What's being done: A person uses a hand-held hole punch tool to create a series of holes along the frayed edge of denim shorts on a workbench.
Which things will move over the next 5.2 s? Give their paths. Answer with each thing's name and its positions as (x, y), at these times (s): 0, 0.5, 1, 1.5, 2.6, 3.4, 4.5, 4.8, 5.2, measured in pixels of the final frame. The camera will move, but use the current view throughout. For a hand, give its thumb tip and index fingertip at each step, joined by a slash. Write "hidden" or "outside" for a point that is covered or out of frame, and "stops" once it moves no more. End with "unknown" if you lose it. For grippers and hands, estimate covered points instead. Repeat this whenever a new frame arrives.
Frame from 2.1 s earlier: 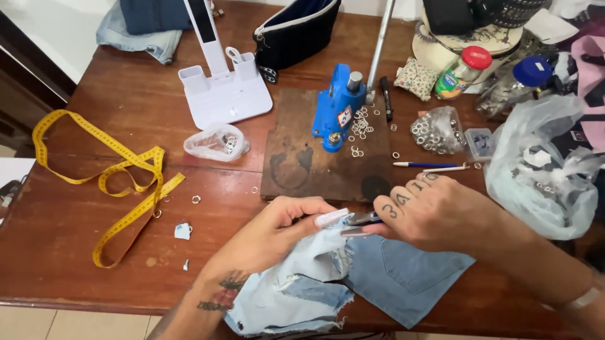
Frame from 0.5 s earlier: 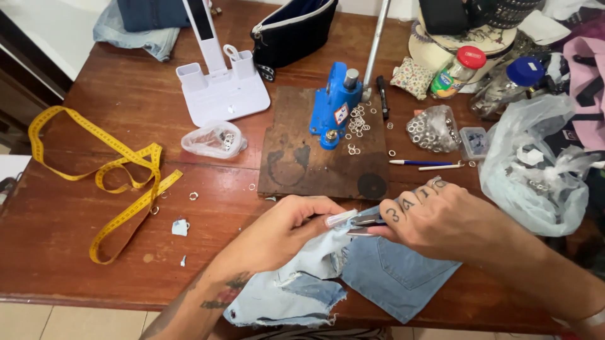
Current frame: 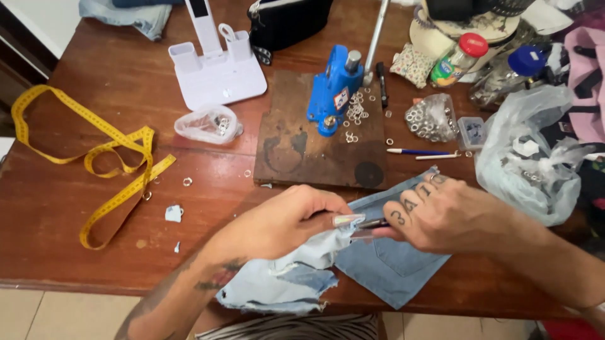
light blue denim shorts: (336, 253) (339, 252) (343, 247) (350, 239) (375, 225) (375, 214) (400, 216) (402, 219) (408, 218)
blue-handled thread snips: (376, 224) (381, 226) (391, 208) (318, 297) (340, 241) (390, 274) (377, 273) (363, 268) (356, 267)
left hand: (349, 217)/(350, 236) (341, 234)/(359, 222) (333, 221)/(345, 217) (288, 197)/(293, 188) (267, 245)/(264, 246) (304, 256)/(320, 260) (347, 248)/(350, 257) stops
right hand: (372, 234)/(412, 217) (377, 236)/(425, 229) (390, 221)/(418, 210) (310, 300)/(308, 295) (339, 252)/(340, 235) (380, 283)/(395, 283) (377, 291)/(391, 280) (363, 287)/(379, 279) (359, 287)/(374, 275)

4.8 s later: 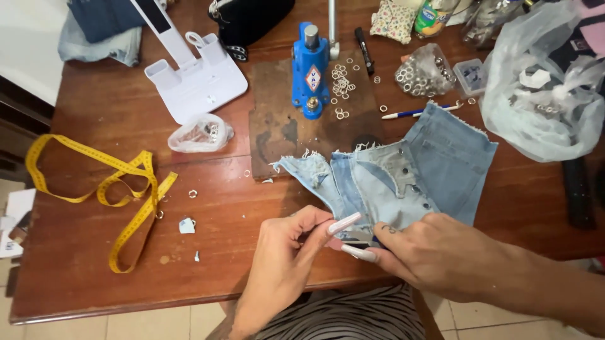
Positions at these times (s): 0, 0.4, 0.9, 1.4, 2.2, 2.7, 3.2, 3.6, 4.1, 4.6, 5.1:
light blue denim shorts: (392, 184) (400, 182) (405, 183) (406, 181) (397, 185) (398, 187) (397, 185) (399, 185) (401, 187) (407, 191) (414, 197)
blue-handled thread snips: (371, 240) (364, 240) (364, 244) (363, 247) (382, 256) (366, 268) (372, 257) (371, 254) (369, 257) (371, 265) (341, 174)
left hand: (335, 222)/(341, 231) (337, 225)/(344, 234) (338, 229)/(344, 237) (338, 231)/(346, 240) (328, 227)/(334, 238) (332, 235)/(338, 245) (337, 240)/(342, 253) (335, 241)/(345, 247) (337, 248)/(340, 249) (342, 246)/(344, 256) (339, 233)/(335, 238)
right hand: (373, 259)/(389, 247) (370, 259)/(383, 244) (369, 261)/(380, 242) (371, 263)/(381, 262) (375, 273)/(384, 242) (365, 288)/(389, 270) (376, 272)/(403, 263) (374, 270)/(403, 261) (369, 271)/(402, 264) (378, 272)/(401, 275) (344, 162)/(323, 179)

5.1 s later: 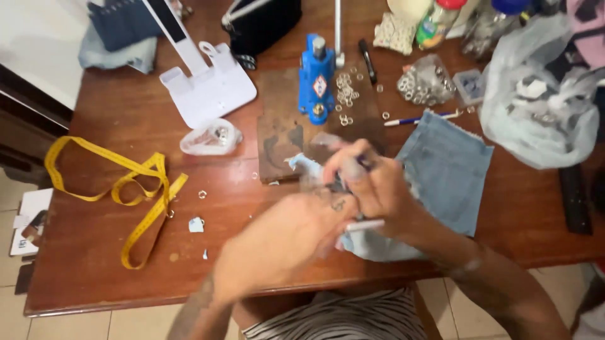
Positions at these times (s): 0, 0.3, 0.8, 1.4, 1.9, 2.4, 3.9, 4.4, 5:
light blue denim shorts: (416, 196) (402, 203) (384, 212) (372, 214) (367, 209) (366, 203) (374, 210) (378, 205) (384, 202)
blue-handled thread snips: (348, 175) (462, 102) (456, 153) (350, 172) (348, 169) (407, 217) (371, 222) (371, 214) (362, 217)
left hand: (345, 230)/(341, 234) (328, 201)/(309, 148) (344, 206)/(337, 196) (326, 204)/(324, 192) (311, 195)/(320, 191) (309, 189)/(319, 192) (324, 199)/(337, 203) (330, 204)/(342, 209) (327, 207)/(337, 216)
right hand: (351, 163)/(331, 180) (438, 86)/(396, 129) (443, 139)/(402, 166) (344, 173)/(354, 171) (353, 154)/(348, 159) (416, 203)/(406, 222) (368, 237)/(396, 222) (373, 234)/(396, 225) (354, 232)/(394, 227)

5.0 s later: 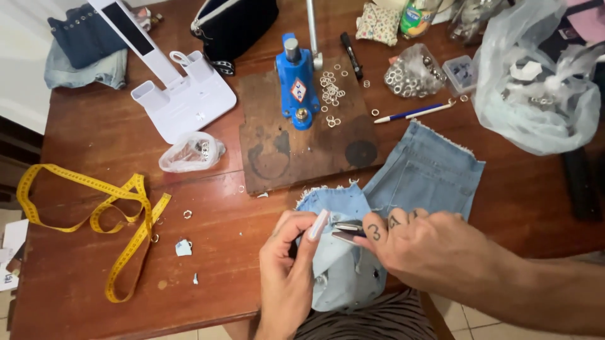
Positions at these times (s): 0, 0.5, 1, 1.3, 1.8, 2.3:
light blue denim shorts: (380, 213) (383, 225) (389, 220) (394, 222) (370, 211) (371, 208)
blue-handled thread snips: (357, 229) (379, 201) (333, 160) (328, 196) (370, 230) (367, 231)
right hand: (351, 246)/(393, 237) (382, 208)/(394, 227) (321, 168)/(343, 188) (319, 170)/(336, 191) (373, 251)/(406, 236) (372, 252)/(390, 246)

